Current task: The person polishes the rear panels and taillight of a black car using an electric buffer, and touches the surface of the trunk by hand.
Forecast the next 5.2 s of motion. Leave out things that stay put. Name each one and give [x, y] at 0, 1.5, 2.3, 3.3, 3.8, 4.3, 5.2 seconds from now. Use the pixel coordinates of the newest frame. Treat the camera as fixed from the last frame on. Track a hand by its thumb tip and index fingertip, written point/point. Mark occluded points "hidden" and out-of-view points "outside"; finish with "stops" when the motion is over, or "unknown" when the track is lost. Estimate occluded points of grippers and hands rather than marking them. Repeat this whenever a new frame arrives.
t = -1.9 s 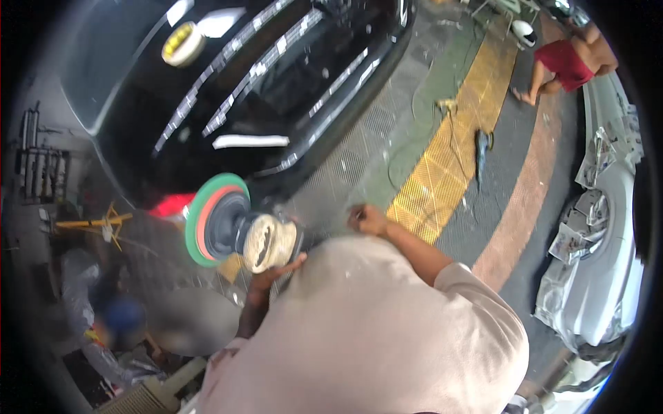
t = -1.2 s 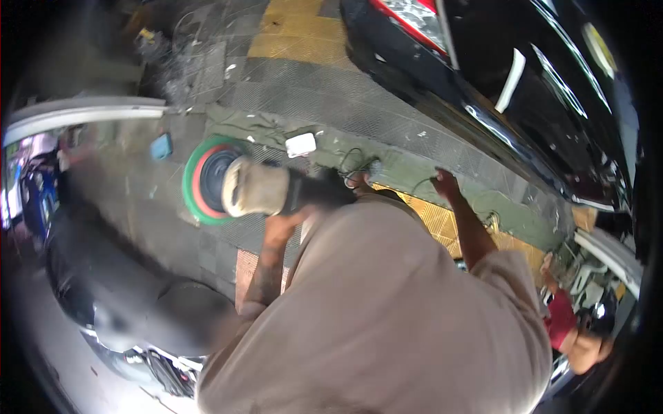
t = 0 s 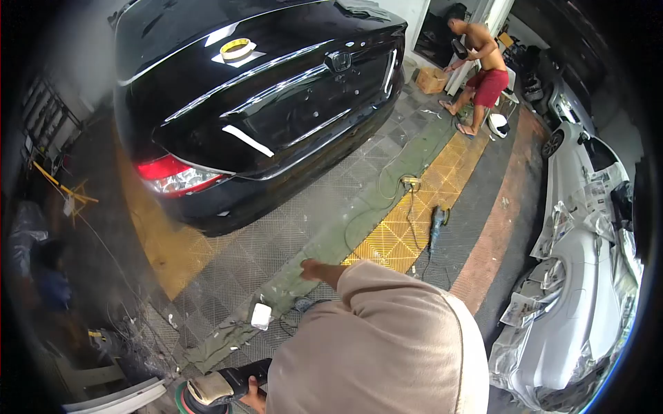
electric buffer with green pad: [223, 386] [199, 367] [243, 377] [244, 391] [158, 370] [163, 308] [102, 241]
left hand: [250, 377]/[230, 374] [228, 368]/[212, 358] [255, 379]/[253, 374] [250, 383]/[250, 379] [178, 385]/[165, 353] [195, 322]/[182, 293] [114, 271]/[117, 241]
right hand: [305, 276]/[304, 270] [321, 305]/[319, 293] [301, 316]/[297, 306] [271, 319]/[262, 312] [283, 289]/[280, 272] [217, 240]/[211, 210] [158, 192]/[173, 167]

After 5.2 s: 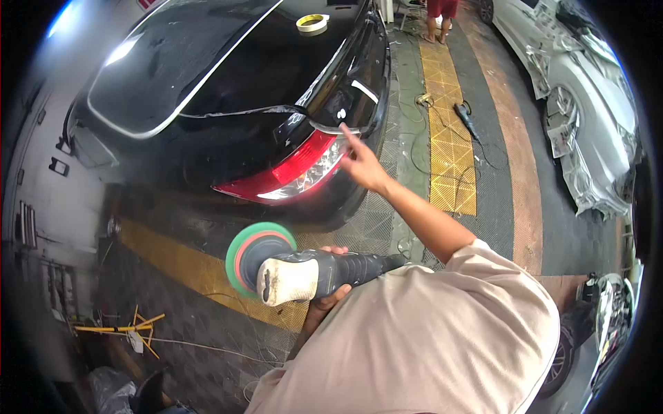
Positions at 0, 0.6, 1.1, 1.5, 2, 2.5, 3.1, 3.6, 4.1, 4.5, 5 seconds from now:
electric buffer with green pad: [300, 273] [390, 247] [395, 166] [372, 153] [365, 166] [374, 159] [374, 158] [363, 162] [372, 159] [363, 161] [372, 160]
left hand: [348, 287]/[328, 248] [410, 296]/[420, 265] [411, 201]/[413, 186] [393, 176]/[390, 168] [395, 181]/[389, 169] [398, 178]/[393, 168] [398, 174]/[394, 165] [391, 180]/[387, 170] [397, 176]/[392, 168] [391, 182]/[387, 170] [398, 178]/[393, 168]
right hand: [339, 163]/[341, 128] [477, 265]/[469, 260] [390, 239]/[394, 234] [378, 218]/[378, 211] [384, 225]/[383, 219] [408, 203]/[386, 211] [380, 220]/[383, 220] stops

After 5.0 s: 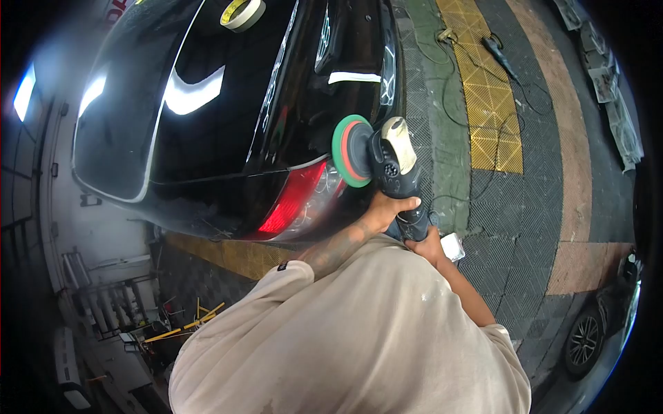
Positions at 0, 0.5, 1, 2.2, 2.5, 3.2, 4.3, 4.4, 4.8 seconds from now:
electric buffer with green pad: [387, 165] [366, 175] [369, 182] [383, 163] [346, 185] [373, 167] [360, 183] [357, 188] [355, 181]
left hand: [419, 202]/[413, 182] [402, 221]/[398, 196] [407, 218]/[399, 192] [415, 199]/[410, 182] [397, 222]/[392, 194] [408, 204]/[403, 184] [405, 216]/[399, 194] [404, 219]/[397, 194] [399, 218]/[393, 195]

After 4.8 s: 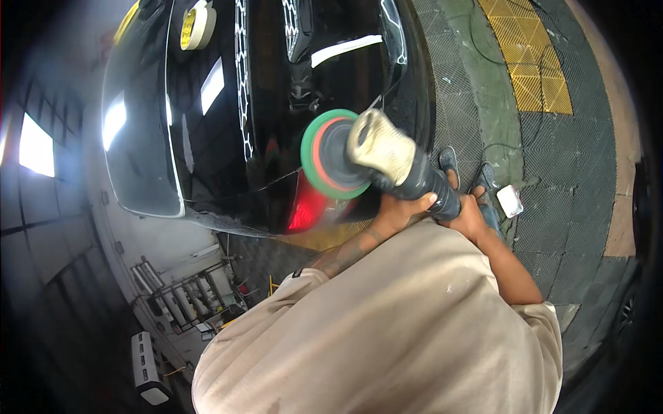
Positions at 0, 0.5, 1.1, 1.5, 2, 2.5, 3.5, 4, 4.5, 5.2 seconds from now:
electric buffer with green pad: [380, 158] [399, 147] [400, 143] [404, 138] [407, 126] [405, 135] [405, 140] [396, 151] [405, 69] outside
left hand: [431, 198]/[423, 171] [443, 183]/[433, 158] [446, 177]/[433, 147] [449, 176]/[437, 152] [448, 175]/[433, 142] [448, 186]/[429, 143] [448, 179]/[436, 152] [445, 191]/[432, 162] [475, 134]/[452, 78] outside
right hand: [440, 219]/[442, 207] [445, 217]/[448, 205] [447, 213]/[452, 196] [450, 212]/[453, 195] [447, 213]/[448, 199] [450, 212]/[455, 198] [450, 214]/[452, 201] [450, 215]/[455, 198] [460, 164]/[460, 137] outside

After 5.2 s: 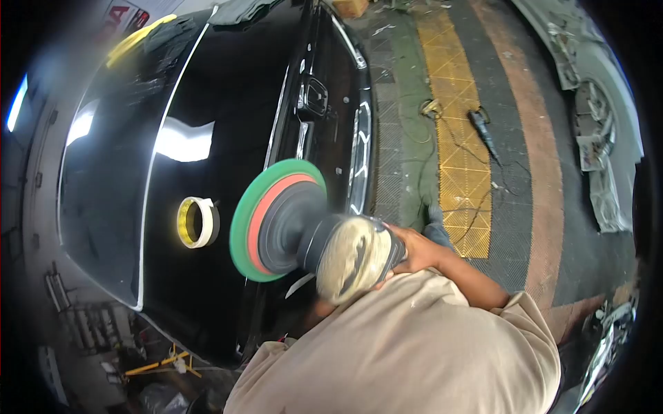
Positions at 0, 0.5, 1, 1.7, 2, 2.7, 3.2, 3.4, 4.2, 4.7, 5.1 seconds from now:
electric buffer with green pad: [323, 243] [338, 234] [310, 230] [310, 223] [309, 224] [306, 213] [291, 205] [290, 181] [300, 151] [310, 206] [301, 198]
left hand: [385, 276]/[380, 229] [392, 246]/[354, 226] [386, 233]/[340, 244] [394, 219]/[341, 214] [393, 215]/[342, 207] [389, 212]/[340, 213] [385, 228]/[337, 223] [385, 196]/[336, 192] [380, 144]/[339, 137] [380, 201]/[344, 178] [384, 195]/[344, 179]
right hand: [386, 276]/[373, 226] [403, 226]/[351, 189] [391, 226]/[341, 228] [385, 244]/[332, 238] [388, 252]/[334, 246] [385, 237]/[338, 233] [388, 221]/[337, 216] [382, 213]/[336, 205] [379, 216]/[331, 190] [387, 248]/[337, 236] [389, 242]/[335, 233]

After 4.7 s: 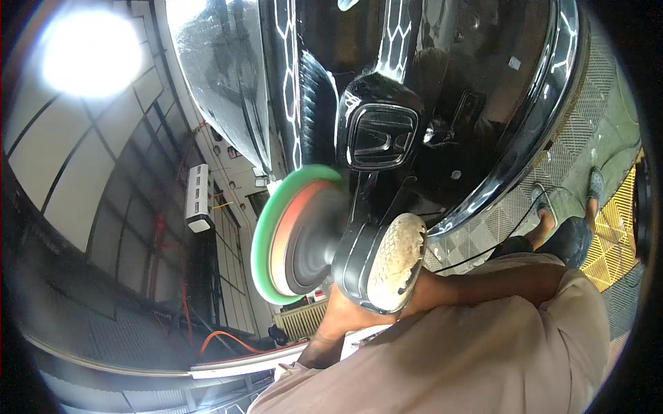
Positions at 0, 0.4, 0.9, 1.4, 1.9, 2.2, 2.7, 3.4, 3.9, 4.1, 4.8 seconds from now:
electric buffer with green pad: [350, 255] [339, 252] [329, 216] [369, 130] [370, 117] [381, 121] [357, 179] [344, 222] [345, 256] [354, 250] [347, 213]
left hand: [400, 302]/[390, 257] [402, 306]/[388, 257] [403, 298]/[393, 241] [443, 266]/[428, 212] [454, 257]/[436, 209] [464, 259]/[439, 185] [428, 299]/[398, 182] [402, 293]/[395, 245] [402, 299]/[389, 257] [404, 297]/[393, 257] [406, 299]/[399, 258]
right hand: [384, 321]/[368, 279] [381, 323]/[364, 280] [382, 314]/[365, 269] [389, 311]/[369, 254] [397, 309]/[374, 241] [402, 307]/[382, 237] [384, 314]/[368, 241] [378, 320]/[358, 265] [384, 320]/[364, 278] [388, 320]/[368, 273] [378, 323]/[359, 270]

